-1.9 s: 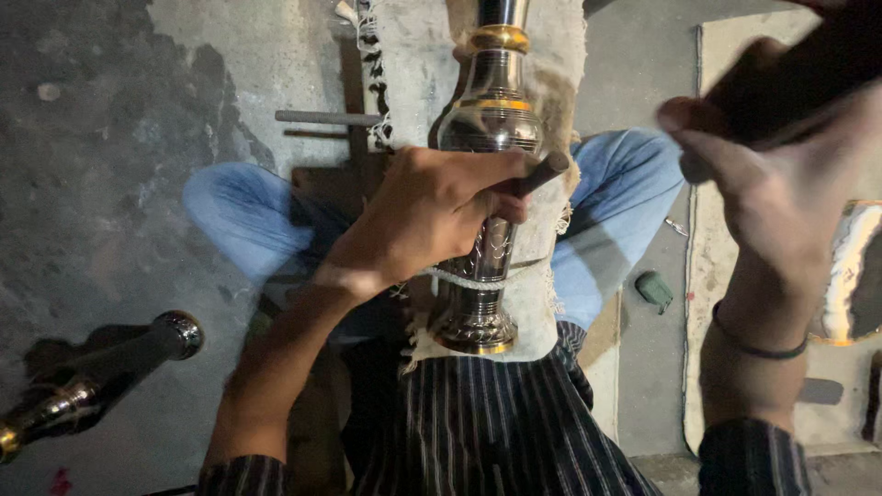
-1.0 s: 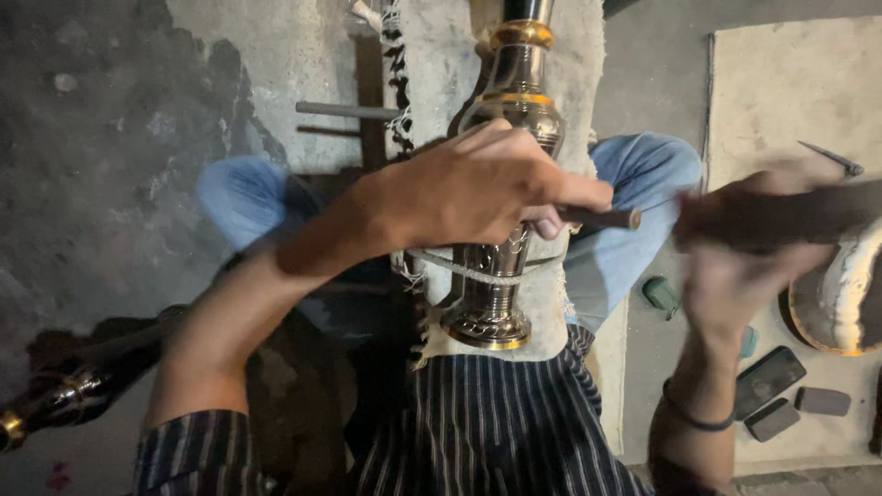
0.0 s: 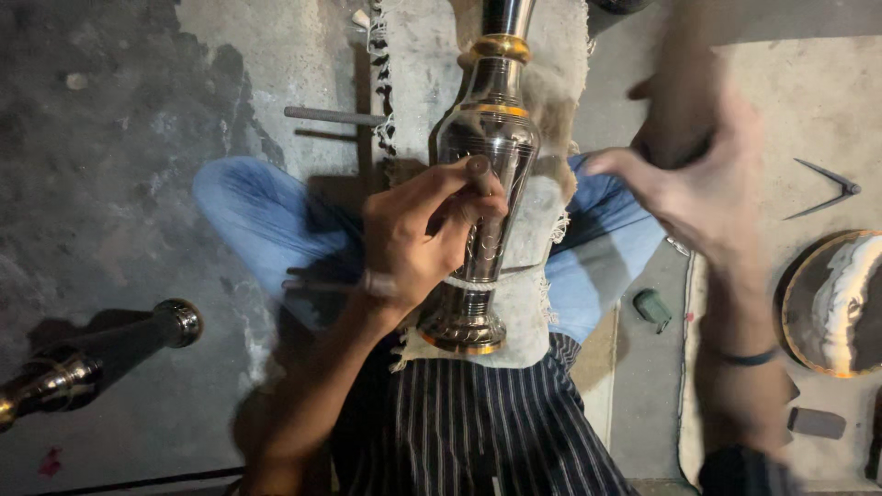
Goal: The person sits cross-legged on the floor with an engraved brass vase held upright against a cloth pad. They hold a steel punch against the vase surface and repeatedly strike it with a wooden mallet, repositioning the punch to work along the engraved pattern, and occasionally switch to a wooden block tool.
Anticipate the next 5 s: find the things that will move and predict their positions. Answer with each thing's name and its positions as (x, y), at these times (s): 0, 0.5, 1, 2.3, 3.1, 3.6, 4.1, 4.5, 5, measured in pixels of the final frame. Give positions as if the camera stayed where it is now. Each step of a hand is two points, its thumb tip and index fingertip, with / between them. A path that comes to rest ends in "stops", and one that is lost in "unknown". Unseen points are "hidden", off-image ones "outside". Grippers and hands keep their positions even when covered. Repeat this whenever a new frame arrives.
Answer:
steel punch: (482, 178) (512, 175) (540, 173) (571, 251) (585, 248) (584, 258) (566, 203) (494, 168) (508, 167)
wooden stick mallet: (685, 83) (540, 135) (687, 99) (652, 284) (670, 288) (652, 286) (633, 247) (680, 141) (530, 133)
left hand: (495, 193)/(488, 167) (501, 201)/(493, 185) (520, 191)/(537, 170) (520, 236)/(562, 249) (532, 230)/(608, 239) (536, 235)/(578, 254) (529, 192)/(591, 195) (498, 193)/(503, 160) (484, 194)/(488, 191)
right hand: (603, 137)/(649, 77) (530, 143)/(410, 33) (598, 158)/outside (607, 276)/(653, 266) (589, 277)/(677, 261) (628, 272)/(671, 277) (600, 266)/(651, 220) (604, 200)/(636, 140) (546, 95)/outside

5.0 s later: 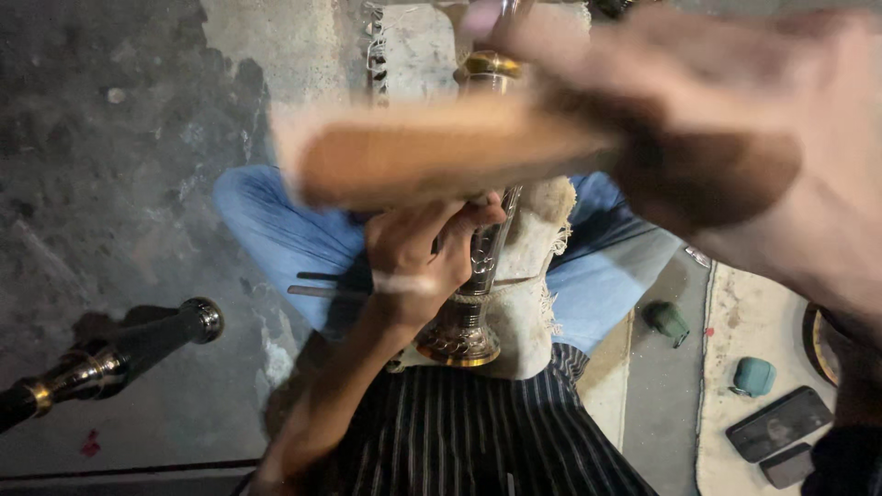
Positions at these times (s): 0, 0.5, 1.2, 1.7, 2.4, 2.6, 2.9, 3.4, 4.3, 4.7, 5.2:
steel punch: (510, 177) (525, 176) (573, 220) (577, 248) (592, 243) (592, 244) (593, 246) (587, 208) (490, 167) (504, 169) (520, 171)
wooden stick mallet: (517, 149) (609, 145) (677, 220) (726, 274) (717, 265) (747, 257) (775, 272) (787, 208) (617, 93) (520, 143) (705, 82)
left hand: (486, 204)/(489, 201) (484, 205)/(531, 171) (513, 195)/(586, 198) (512, 226)/(588, 233) (537, 236)/(592, 236) (550, 242)/(575, 234) (546, 235)/(588, 239) (536, 196)/(598, 187) (502, 190)/(499, 156) (510, 195)/(501, 171) (504, 192)/(524, 166)
right hand: (535, 110)/outside (692, 200)/(658, 132) (628, 250)/(670, 201) (630, 264)/(714, 233) (629, 268)/(704, 238) (658, 256)/(733, 234) (674, 249)/(755, 224) (655, 240)/(683, 183) (632, 134)/(642, 59) (606, 127)/(525, 68) (642, 131)/(643, 93)

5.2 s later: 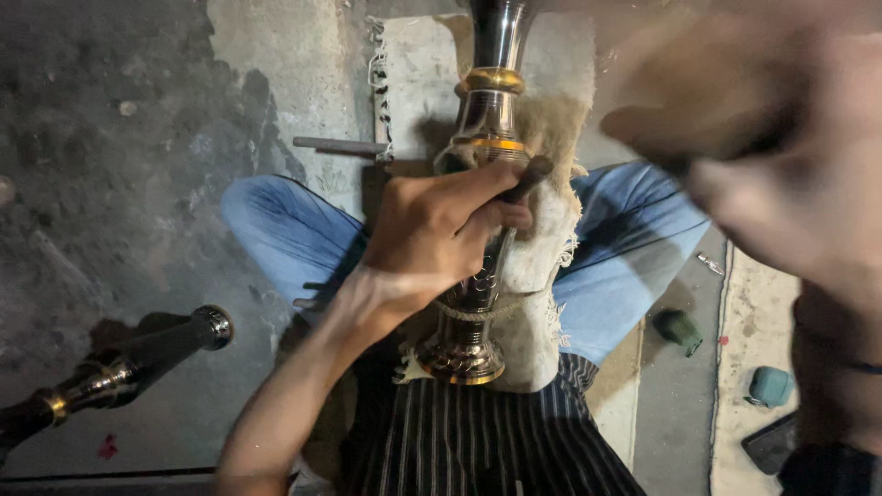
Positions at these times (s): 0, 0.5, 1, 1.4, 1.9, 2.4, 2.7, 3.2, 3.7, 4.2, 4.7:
steel punch: (525, 180) (539, 182) (568, 206) (579, 231) (585, 237) (581, 240) (577, 210) (471, 171) (481, 175) (492, 176) (525, 168)
wooden stick mallet: (717, 90) (770, 124) (776, 160) (740, 238) (670, 259) (658, 260) (750, 183) (691, 162) (660, 121) (529, 129) (760, 73)
left hand: (509, 202)/(529, 176) (505, 197)/(534, 181) (526, 200)/(568, 191) (513, 205)/(596, 204) (523, 227)/(598, 214) (520, 205)/(615, 218) (518, 171)/(603, 174) (497, 187)/(496, 163) (502, 193)/(495, 160) (505, 191)/(499, 173) (507, 189)/(530, 164)
right hand: (651, 139)/(651, 102) (683, 164)/(715, 145) (652, 194)/(700, 141) (629, 247)/(692, 216) (607, 245)/(634, 246) (621, 249)/(644, 242) (652, 201)/(675, 195) (642, 211)/(672, 180) (637, 164)/(683, 135) (654, 150)/(581, 68) (665, 155)/(768, 8)

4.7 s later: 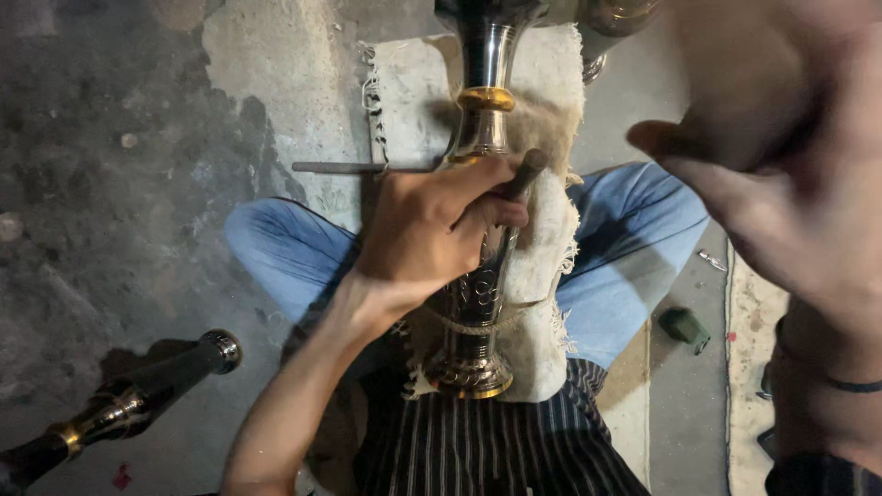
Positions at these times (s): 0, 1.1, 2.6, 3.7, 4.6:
steel punch: (521, 178) (593, 215) (514, 175) (474, 187) (567, 192)
wooden stick mallet: (744, 76) (704, 212) (610, 102) (494, 133) (818, 170)
left hand: (504, 199)/(525, 174) (532, 216)/(616, 192) (514, 185)/(519, 173) (490, 192)/(478, 167) (539, 208)/(561, 190)
right hand: (657, 159)/(747, 14) (631, 261)/(694, 220) (686, 178)/(688, 59) (603, 65)/(545, 39) (717, 194)/(820, 118)

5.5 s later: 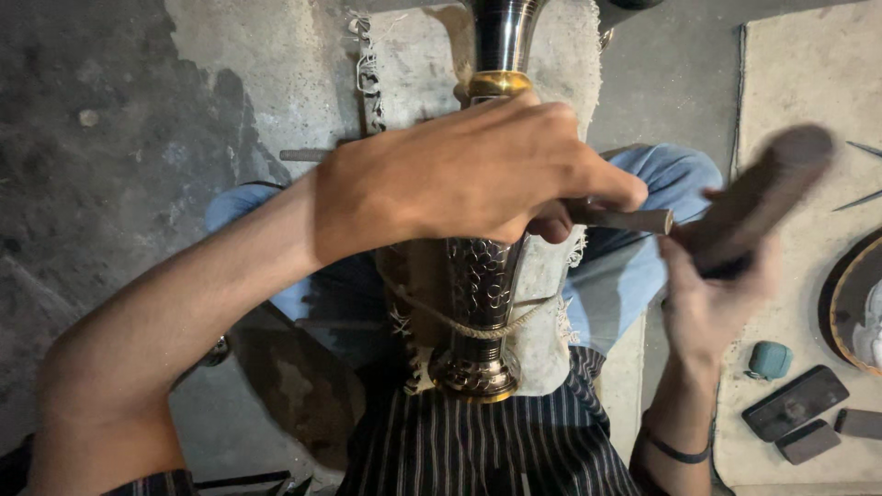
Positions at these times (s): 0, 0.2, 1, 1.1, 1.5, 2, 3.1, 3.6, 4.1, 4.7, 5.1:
steel punch: (616, 219) (621, 225) (566, 166) (545, 165) (511, 149) (497, 169) (438, 135) (455, 153) (486, 163) (513, 166) (512, 168)
wooden stick mallet: (755, 201) (773, 242) (832, 135) (665, 112) (627, 7) (616, 83) (740, 213) (727, 52) (470, 127) (546, 100) (520, 109)
left hand: (550, 202)/(639, 197) (543, 210)/(637, 205) (528, 183)/(557, 168) (510, 164)/(549, 145) (503, 177)/(512, 152) (504, 184)/(511, 170) (482, 169)/(474, 158) (491, 172)/(477, 160) (507, 182)/(498, 174) (516, 184)/(522, 161) (505, 184)/(522, 153)
right hand: (663, 227)/(706, 207) (695, 225)/(786, 200) (714, 160)/(795, 51) (711, 160)/(719, 49) (662, 76)/(639, 14) (697, 140)/outside (652, 196)/(702, 176) (656, 115)/(720, 63) (599, 40)/outside (683, 105)/outside (696, 132)/(596, 15)

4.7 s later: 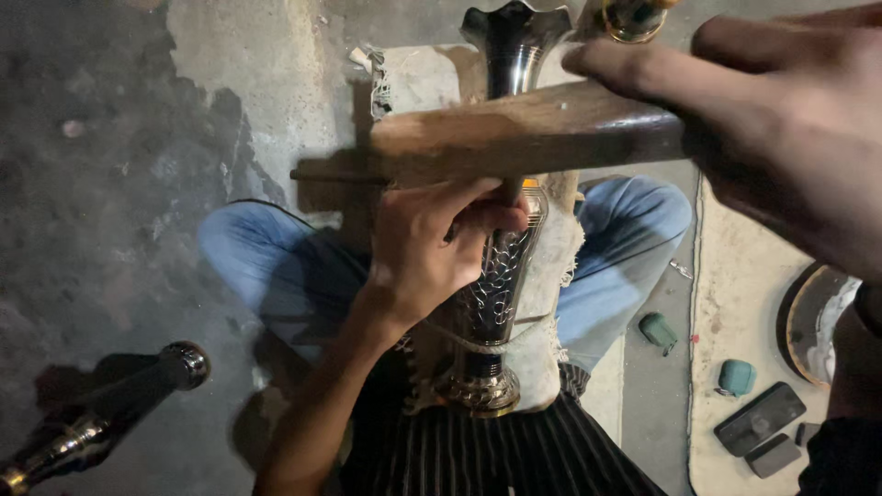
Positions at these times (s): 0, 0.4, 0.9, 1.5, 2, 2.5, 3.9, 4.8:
steel punch: (510, 192) (509, 193) (472, 131) (622, 248) (621, 268) (609, 235) (482, 193) (455, 186)
wooden stick mallet: (544, 134) (518, 141) (705, 142) (750, 229) (766, 303) (780, 257) (439, 112) (458, 33)
left hand: (512, 208)/(520, 187) (501, 208)/(519, 180) (500, 179)/(493, 161) (562, 231)/(663, 221) (565, 235)/(663, 245) (556, 218)/(635, 212) (498, 210)/(497, 202) (483, 207)/(473, 203)
right hand: (664, 144)/(648, 15) (673, 167)/(589, 63) (624, 208)/(675, 154) (672, 265)/(720, 247) (694, 286)/(775, 292) (737, 263)/(776, 210) (548, 101)/(496, 72) (651, 94)/(621, 27)

